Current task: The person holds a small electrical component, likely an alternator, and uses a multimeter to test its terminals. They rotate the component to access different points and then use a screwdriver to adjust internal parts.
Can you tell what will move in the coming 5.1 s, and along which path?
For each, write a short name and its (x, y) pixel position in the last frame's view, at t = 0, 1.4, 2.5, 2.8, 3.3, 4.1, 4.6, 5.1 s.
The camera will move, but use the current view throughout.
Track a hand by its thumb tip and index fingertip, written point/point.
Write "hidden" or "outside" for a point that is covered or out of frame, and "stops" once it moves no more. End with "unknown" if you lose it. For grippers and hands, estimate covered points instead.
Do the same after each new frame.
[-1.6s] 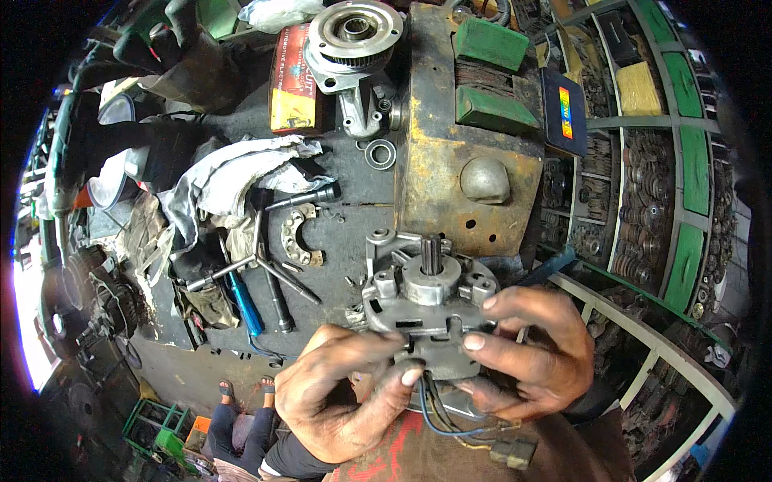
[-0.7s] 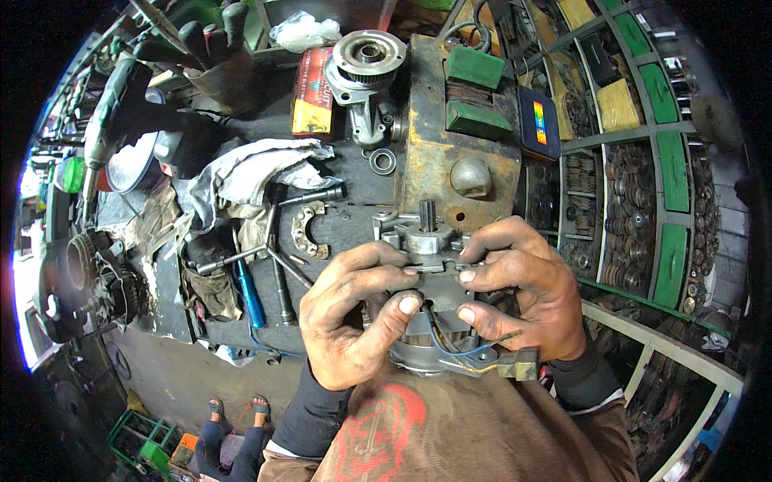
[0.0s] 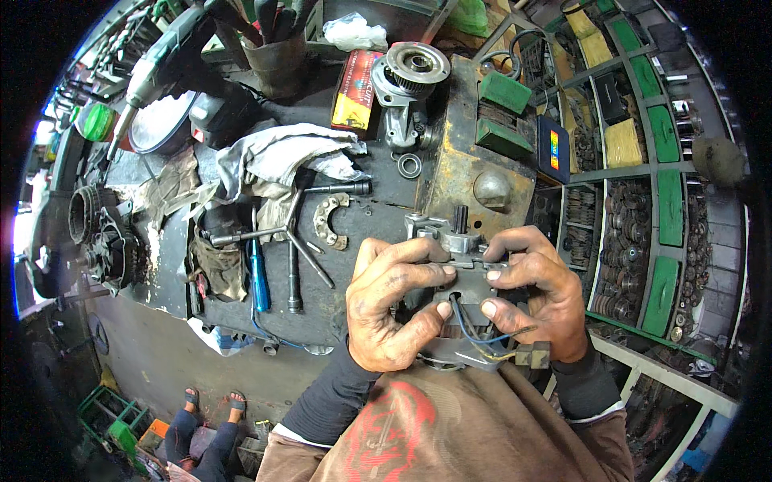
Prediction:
silver alternator with wires: (461, 295) (466, 274) (467, 310) (466, 310) (466, 305) stops
left hand: (448, 311)/(443, 273) (500, 319)/(504, 282) (431, 299)/(457, 268) (436, 308)/(462, 267) (445, 297)/(463, 261) (441, 300)/(459, 260) (448, 302)/(460, 261) (445, 307)/(459, 261)
right hand: (484, 308)/(494, 282) (381, 265)/(374, 261) (512, 302)/(505, 278) (509, 300)/(507, 281) (508, 306)/(497, 283) (507, 307)/(500, 289) (500, 304)/(500, 293) (505, 299)/(509, 288)

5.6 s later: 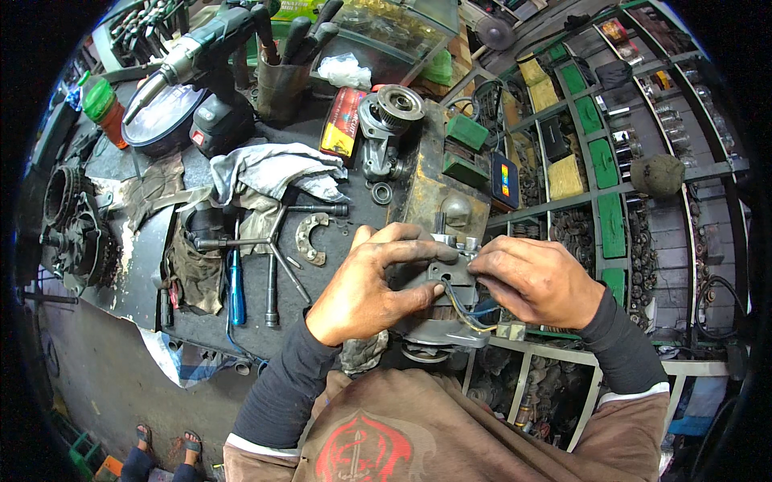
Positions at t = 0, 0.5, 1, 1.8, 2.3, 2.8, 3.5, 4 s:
silver alternator with wires: (446, 292) (447, 291) (443, 291) (441, 301) (435, 305) stops
left hand: (434, 296)/(443, 256) (439, 292)/(448, 254) (437, 295)/(445, 254) (452, 283)/(460, 252) (452, 275)/(462, 245) (440, 280)/(446, 243) (439, 283)/(442, 238) (438, 282)/(440, 237)
right hand: (483, 287)/(480, 267) (480, 284)/(487, 268) (482, 279)/(492, 267) (518, 355)/(522, 353) (353, 289)/(352, 283) (372, 382)/(371, 364) (453, 275)/(441, 257) (438, 267)/(453, 252)

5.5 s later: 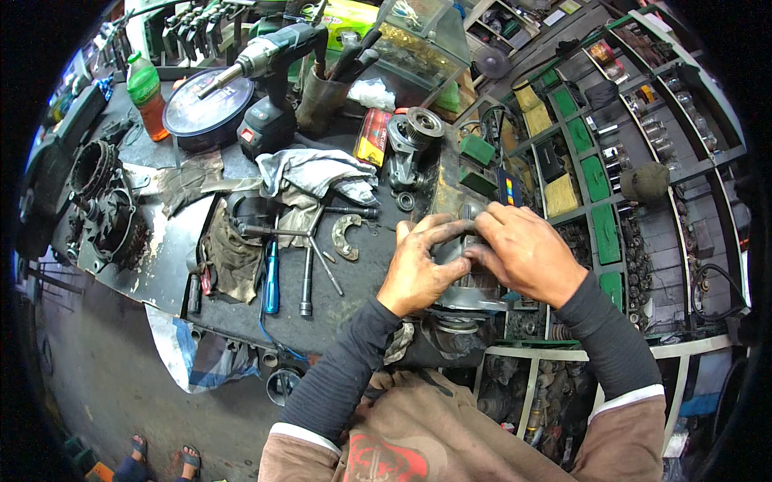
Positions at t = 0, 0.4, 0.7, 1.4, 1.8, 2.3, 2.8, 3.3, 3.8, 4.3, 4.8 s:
blue-handled screwdriver: (271, 277) (271, 277) (271, 277) (271, 277) (271, 277) (271, 277) (266, 273) (302, 313) (669, 241) (631, 234) (617, 211)
left hand: (464, 265)/(462, 226) (461, 264)/(460, 225) (461, 257)/(459, 220) (459, 258)/(457, 220) (455, 259)/(448, 222) (313, 282)/(296, 269) (299, 295)/(283, 290) (294, 310)/(281, 300) (458, 269)/(467, 222) (461, 266)/(471, 239) (472, 248)/(481, 226)
right hand: (473, 248)/(483, 235) (475, 245)/(483, 234) (471, 242)/(482, 234) (469, 240)/(475, 232) (469, 244)/(471, 233) (567, 292)/(562, 264) (432, 385)/(424, 361) (438, 396)/(427, 369) (660, 219)/(640, 205) (640, 219)/(601, 247) (579, 247)/(597, 191)

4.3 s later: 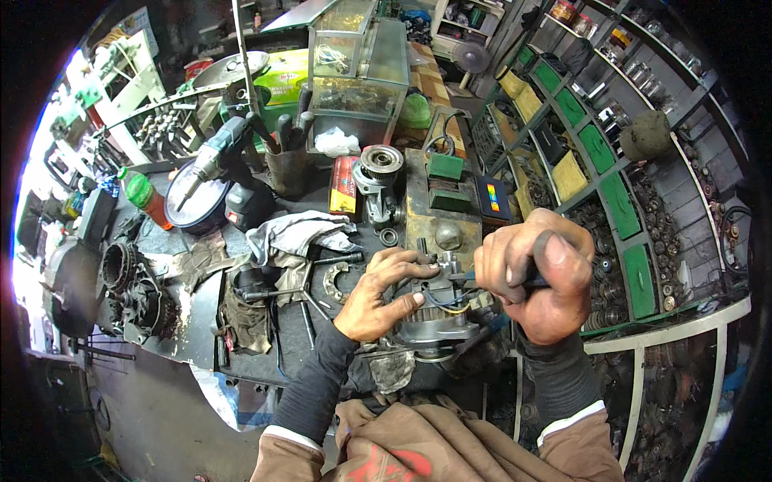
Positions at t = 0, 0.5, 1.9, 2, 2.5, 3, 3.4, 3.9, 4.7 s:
silver alternator with wires: (435, 301) (434, 303) (436, 303) (436, 302) (440, 301) (443, 300) (445, 301) (453, 304) (453, 303)
blue-handled screwdriver: (492, 276) (450, 261) (454, 270) (441, 264) (458, 260) (474, 243) (477, 263) (492, 245) (478, 253)
left hand: (422, 300)/(431, 271) (435, 279)/(444, 254) (433, 281)/(452, 267) (431, 279)/(452, 264) (429, 279)/(450, 264) (433, 280)/(453, 266) (439, 276)/(456, 264) (446, 270)/(461, 264) (451, 267)/(460, 260)
right hand: (552, 231)/(518, 272) (471, 285)/(477, 218) (473, 250)/(500, 177) (468, 251)/(489, 176) (472, 262)/(483, 190) (473, 232)/(487, 167) (510, 220)/(525, 182) (547, 220)/(532, 171) (527, 232)/(524, 159)

